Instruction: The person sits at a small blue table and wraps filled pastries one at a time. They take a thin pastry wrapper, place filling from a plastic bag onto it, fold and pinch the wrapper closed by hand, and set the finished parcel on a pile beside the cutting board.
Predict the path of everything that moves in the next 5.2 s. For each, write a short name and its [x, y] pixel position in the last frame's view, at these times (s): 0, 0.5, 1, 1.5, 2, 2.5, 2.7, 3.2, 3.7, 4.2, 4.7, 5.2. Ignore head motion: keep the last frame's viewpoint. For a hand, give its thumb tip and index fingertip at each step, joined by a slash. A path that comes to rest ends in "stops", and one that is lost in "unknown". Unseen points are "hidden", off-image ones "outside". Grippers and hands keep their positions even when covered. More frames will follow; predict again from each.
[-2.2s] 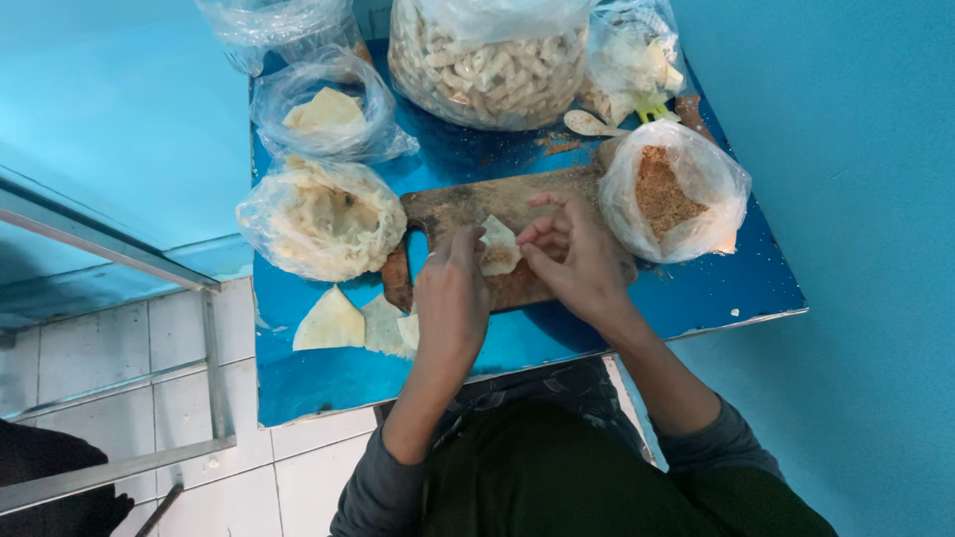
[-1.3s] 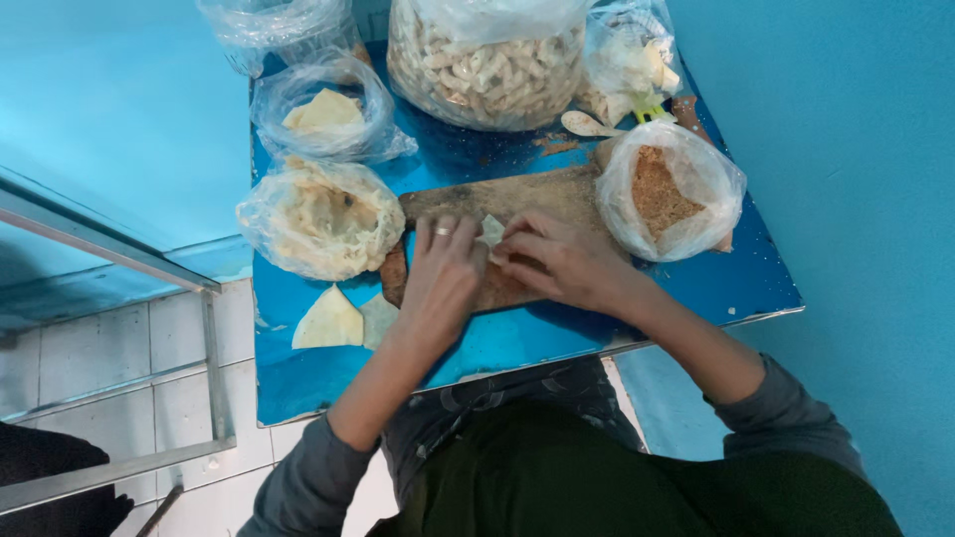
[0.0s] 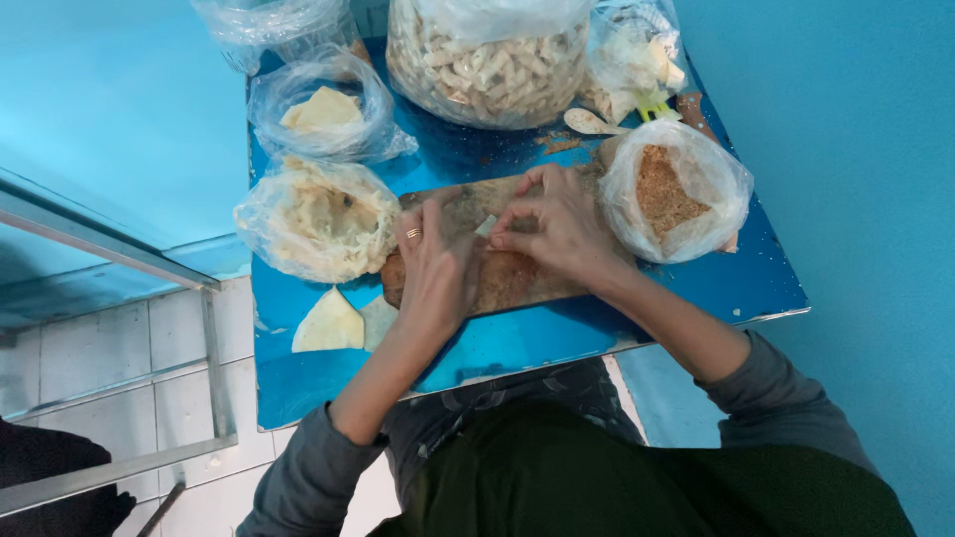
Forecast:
small filled pastry roll: [485, 231] [490, 229] [490, 225] [490, 217] [494, 285] [491, 303] [483, 305] [484, 305] [513, 336] [517, 353] [515, 354] [491, 319]
left hand: [479, 257]/[477, 241] [480, 244]/[480, 233] [479, 234]/[476, 221] [399, 259]/[387, 218] [505, 326]/[487, 280] [497, 320]/[489, 300] [488, 318]/[476, 300] [488, 320]/[476, 300] [499, 351]/[504, 324] [504, 357]/[481, 305] [508, 353]/[481, 313] [482, 325]/[466, 296]
right hand: [493, 246]/[500, 232] [499, 243]/[501, 231] [501, 231]/[508, 226] [490, 197]/[499, 184] [511, 293]/[511, 242] [522, 339]/[534, 279] [519, 319]/[532, 284] [511, 317]/[511, 308] [555, 287]/[549, 244] [533, 330]/[511, 290] [534, 349]/[538, 297] [510, 325]/[511, 264]

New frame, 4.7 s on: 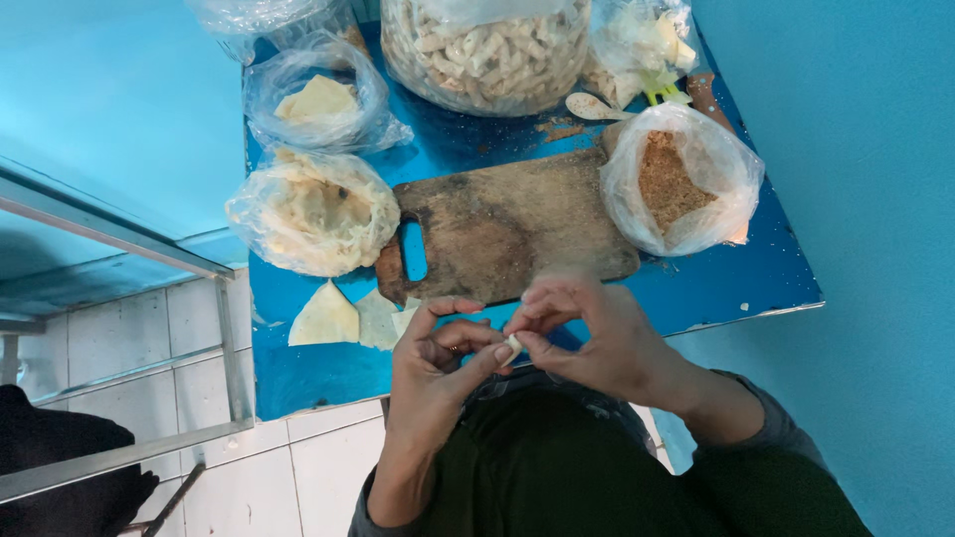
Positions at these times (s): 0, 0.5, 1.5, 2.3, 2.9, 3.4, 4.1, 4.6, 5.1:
small filled pastry roll: [509, 349] [486, 313] [459, 295] [482, 325] [504, 356] [507, 358] [504, 343] [486, 256] hidden
left hand: [501, 348]/[475, 307] [477, 319]/[461, 289] [451, 305]/[439, 270] [484, 341]/[432, 269] [492, 366]/[468, 320] [496, 362]/[469, 316] [491, 348]/[463, 311] [420, 330]/[397, 296] [317, 314]/[303, 308]
right hand: [527, 344]/[531, 291] [504, 319]/[504, 257] [495, 330]/[513, 279] [533, 300]/[544, 248] [511, 333]/[489, 296] [527, 344]/[503, 310] [524, 322]/[517, 272] [520, 245]/[516, 226] outside

